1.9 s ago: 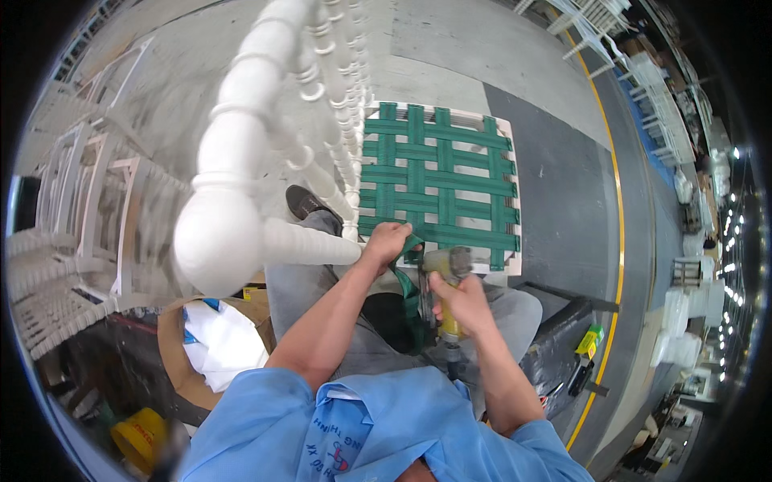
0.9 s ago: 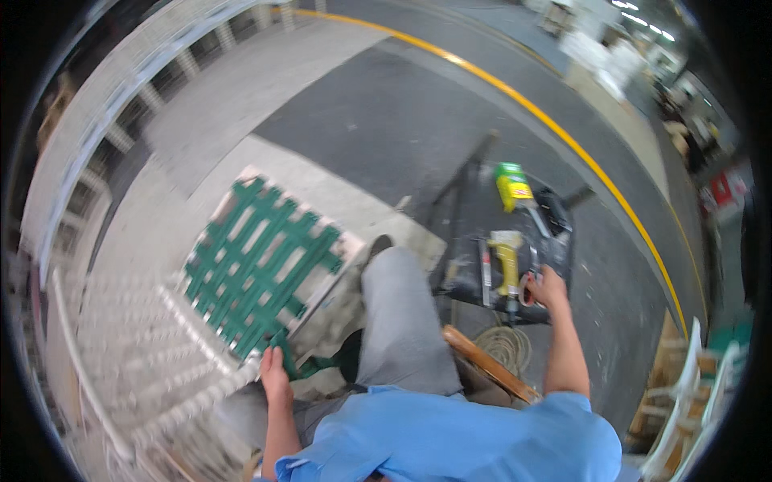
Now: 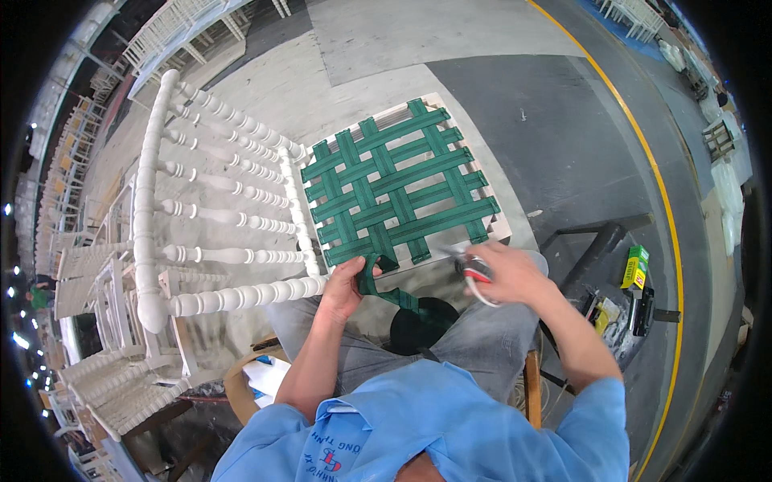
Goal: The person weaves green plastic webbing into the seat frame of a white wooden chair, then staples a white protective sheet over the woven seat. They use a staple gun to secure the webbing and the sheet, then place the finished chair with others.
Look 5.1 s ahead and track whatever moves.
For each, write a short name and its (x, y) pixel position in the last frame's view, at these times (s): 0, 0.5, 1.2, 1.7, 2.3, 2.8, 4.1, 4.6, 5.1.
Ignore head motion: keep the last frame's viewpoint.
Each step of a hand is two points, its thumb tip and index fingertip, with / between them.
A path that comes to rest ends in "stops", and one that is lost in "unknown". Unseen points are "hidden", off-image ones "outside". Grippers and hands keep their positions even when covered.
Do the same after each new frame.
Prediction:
white wooden chair with green woven seat: (352, 202) (352, 202) (352, 202) (376, 187) (351, 206) stops
red and white scissors: (468, 265) (416, 267) (612, 359) (636, 330) (636, 330) (636, 330) (636, 330) hidden hidden
green webbing strap: (376, 280) (372, 285) (412, 273) (434, 268) (389, 260) (454, 296) (449, 241) (444, 237) (412, 169)
left hand: (361, 256)/(373, 255) (364, 267)/(373, 261) (414, 264)/(417, 260) (438, 264)/(435, 257) (380, 244)/(390, 238) (425, 325)/(438, 310) (434, 215)/(439, 211) (436, 235)/(434, 227) (392, 157)/(404, 152)
right hand: (472, 287)/(472, 253) (429, 276)/(412, 258) (613, 355)/(621, 354) (522, 197)/(527, 194) (465, 235)/(473, 213) (497, 247)/(473, 211) (450, 195)/(448, 200) (430, 187)/(430, 192) (416, 157)/(414, 159)

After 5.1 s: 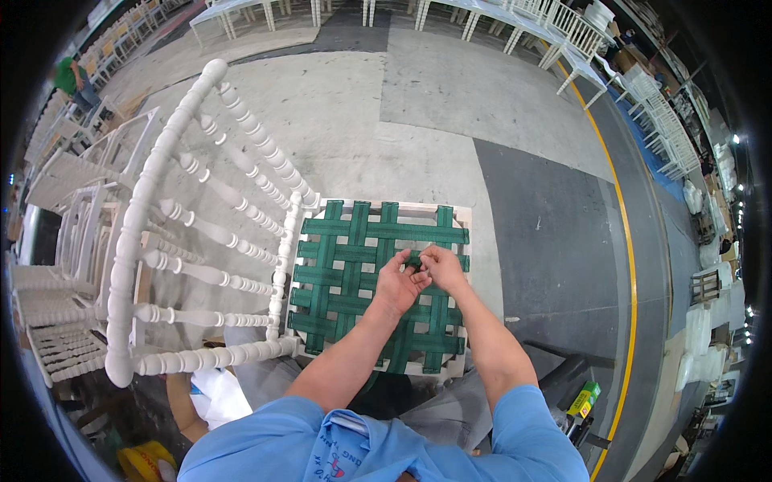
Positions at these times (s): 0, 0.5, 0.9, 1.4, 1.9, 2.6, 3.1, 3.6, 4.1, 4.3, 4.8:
yellow pneumatic staple gun: (560, 421) (560, 421) (560, 421) (560, 421) (560, 421) (560, 421) (560, 421) (538, 438) (562, 418) (526, 323) (437, 223)
green webbing strap: (413, 268) (411, 265) (415, 267) (419, 262) (415, 260) (415, 262) (409, 290) (407, 299) stops
left hand: (400, 252)/(412, 249) (401, 251)/(411, 246) (417, 240)/(413, 246) (420, 233)/(419, 232) (417, 230)/(417, 233) (416, 228)/(414, 217) (424, 234)/(419, 209) (423, 231)/(417, 206) unknown
right hand: (421, 256)/(418, 256) (419, 242)/(421, 240) (426, 238)/(426, 239) (432, 239)/(432, 237) (427, 237)/(428, 231) (425, 209)/(425, 209) (462, 211)/(461, 212) (534, 437)/(534, 440) (555, 406)/(567, 398) (527, 306)/(528, 296) (431, 203)/(436, 210)

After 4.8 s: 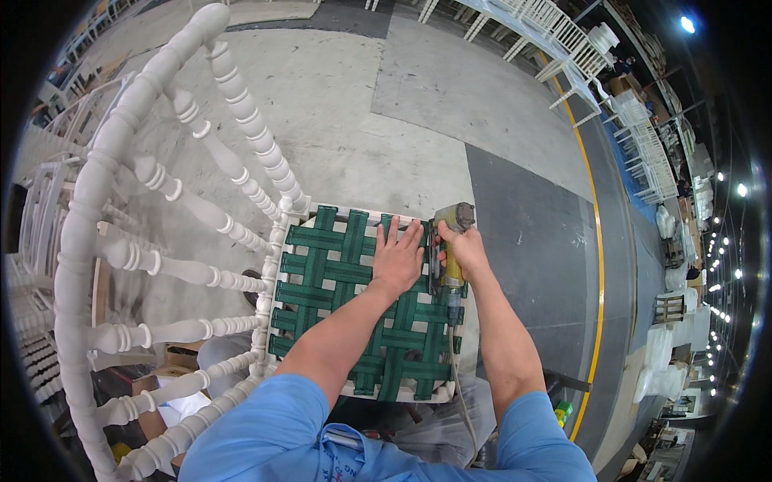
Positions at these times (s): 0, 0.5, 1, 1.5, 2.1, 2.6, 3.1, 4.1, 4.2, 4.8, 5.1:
yellow pneumatic staple gun: (450, 251) (444, 248) (438, 248) (445, 253) (538, 397) (517, 448) (512, 455) stops
green webbing strap: (404, 319) (405, 316) (404, 315) (407, 317) (374, 383) (382, 377) (378, 367) (381, 376) (381, 378) (369, 392) (357, 377)
left hand: (422, 249)/(421, 223) (422, 247)/(420, 232) (417, 244)/(415, 239) (418, 244)/(415, 241) (383, 373)/(384, 380) (389, 363)/(389, 362) (385, 378)/(378, 364) (376, 365)/(389, 372) (373, 364)/(386, 369) (348, 349)/(358, 350) (351, 334)/(359, 337)
right hand: (438, 221)/(441, 228) (431, 220)/(432, 229) (425, 220)/(427, 230) (433, 227)/(436, 234) (542, 374)/(538, 375) (536, 435)/(526, 432) (481, 410)/(482, 399) (368, 376)/(367, 368) (366, 374)/(365, 367) (367, 368)/(369, 362) (396, 388)/(396, 383)

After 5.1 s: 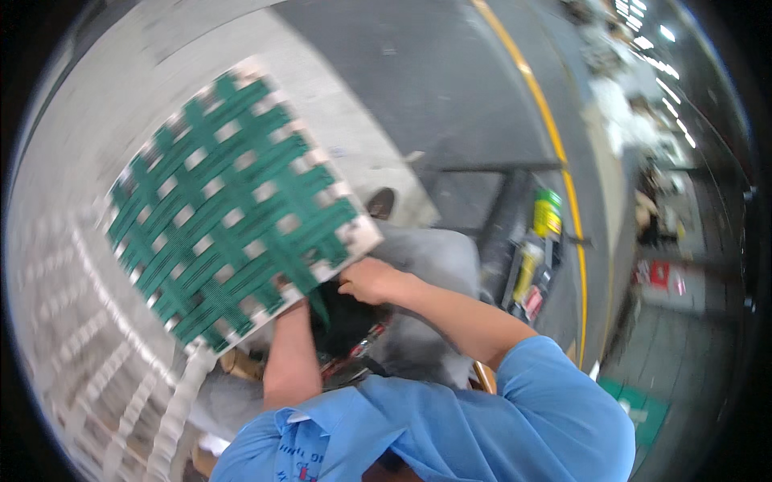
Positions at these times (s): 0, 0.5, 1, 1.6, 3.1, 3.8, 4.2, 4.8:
yellow pneumatic staple gun: (523, 274) (522, 271) (520, 300) (363, 315) (390, 351) (338, 346) (370, 373) (553, 311)
green webbing strap: (310, 293) (310, 291) (322, 253) (327, 253) (303, 313) (294, 299) (298, 295) (323, 310)
left hand: (273, 255)/(279, 253) (279, 239)/(283, 242) (282, 241)/(290, 242) (287, 241)/(295, 240) (294, 289)/(312, 282) (286, 253)/(308, 253) (287, 255)/(305, 254) (317, 307)/(301, 291)
right hand: (342, 283)/(342, 277) (520, 275)/(525, 272) (505, 282)/(505, 261) (341, 298)/(349, 297) (363, 301)/(367, 298) (325, 300)/(330, 287) (362, 301)/(363, 293) (537, 267)/(522, 270)

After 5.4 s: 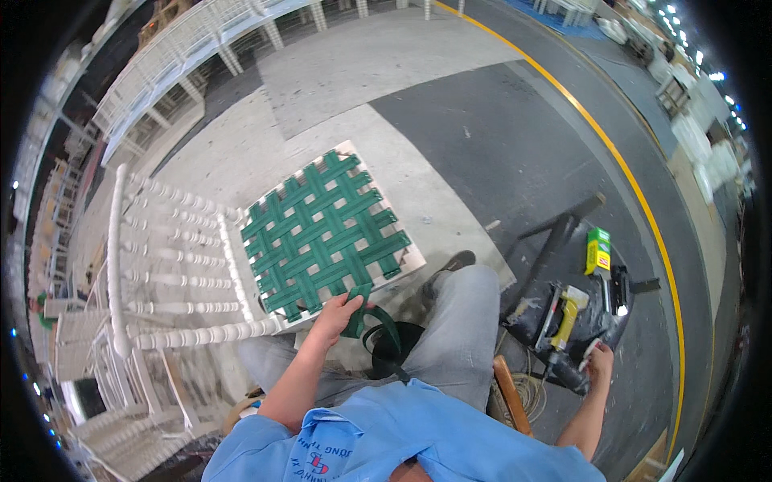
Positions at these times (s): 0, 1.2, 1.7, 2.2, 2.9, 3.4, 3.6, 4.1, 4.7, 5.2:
white wooden chair with green woven seat: (289, 247) (289, 247) (289, 247) (303, 242) (300, 262) (288, 268) stops
red and white scissors: (591, 352) (452, 267) (584, 342) stops
green webbing strap: (365, 313) (352, 305) (347, 328) (345, 316) (368, 344) (351, 267) (362, 270) (340, 276) (321, 256) (291, 249)
left hand: (367, 296)/(371, 298) (347, 297)/(355, 292) (334, 315)/(336, 311) (316, 307)/(317, 303) (348, 324)/(357, 316) (308, 237)/(312, 236) (319, 248)/(321, 249) (326, 251)/(322, 252) (315, 254)/(313, 261) (235, 203)/(236, 211)
right hand: (593, 348)/(602, 340) (452, 276)/(459, 250) (586, 329)/(595, 323) (415, 224)/(421, 221) (405, 283)/(416, 273) (398, 288)/(399, 292) (409, 282)/(411, 286) (326, 257)/(325, 272) (328, 235)/(313, 261) (363, 305)/(360, 303)

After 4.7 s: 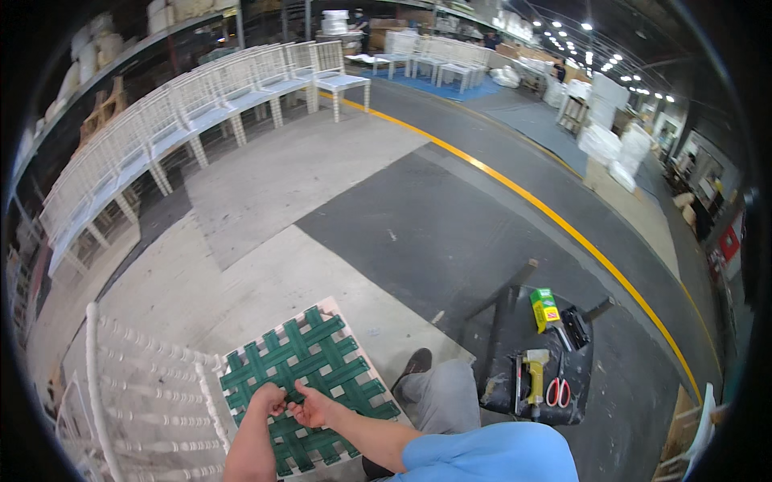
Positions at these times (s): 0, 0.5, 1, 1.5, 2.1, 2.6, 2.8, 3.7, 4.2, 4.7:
yellow pneumatic staple gun: (532, 380) (532, 380) (532, 380) (532, 380) (532, 380) (532, 380) (532, 380) (532, 380) (541, 358) (249, 336)
green webbing strap: (293, 395) (266, 398) (274, 408) (269, 420) (269, 424) (274, 384) (265, 383) (271, 376) (272, 369) (274, 375)
left hand: (286, 394)/(286, 401) (199, 359)/(200, 365) (247, 397)/(252, 393) (247, 412)/(251, 411) (254, 414)/(241, 408) (254, 399)/(249, 396) (236, 381)/(226, 374) (243, 366)/(233, 359) stops
right hand: (294, 375)/(288, 402) (349, 433)/(345, 430) (260, 393)/(252, 387) (254, 402)/(245, 397) (254, 404)/(248, 402) (247, 370)/(248, 369) (237, 362)/(238, 359) (467, 343)/(471, 339) (530, 359)/(533, 344) (272, 323)/(274, 313)

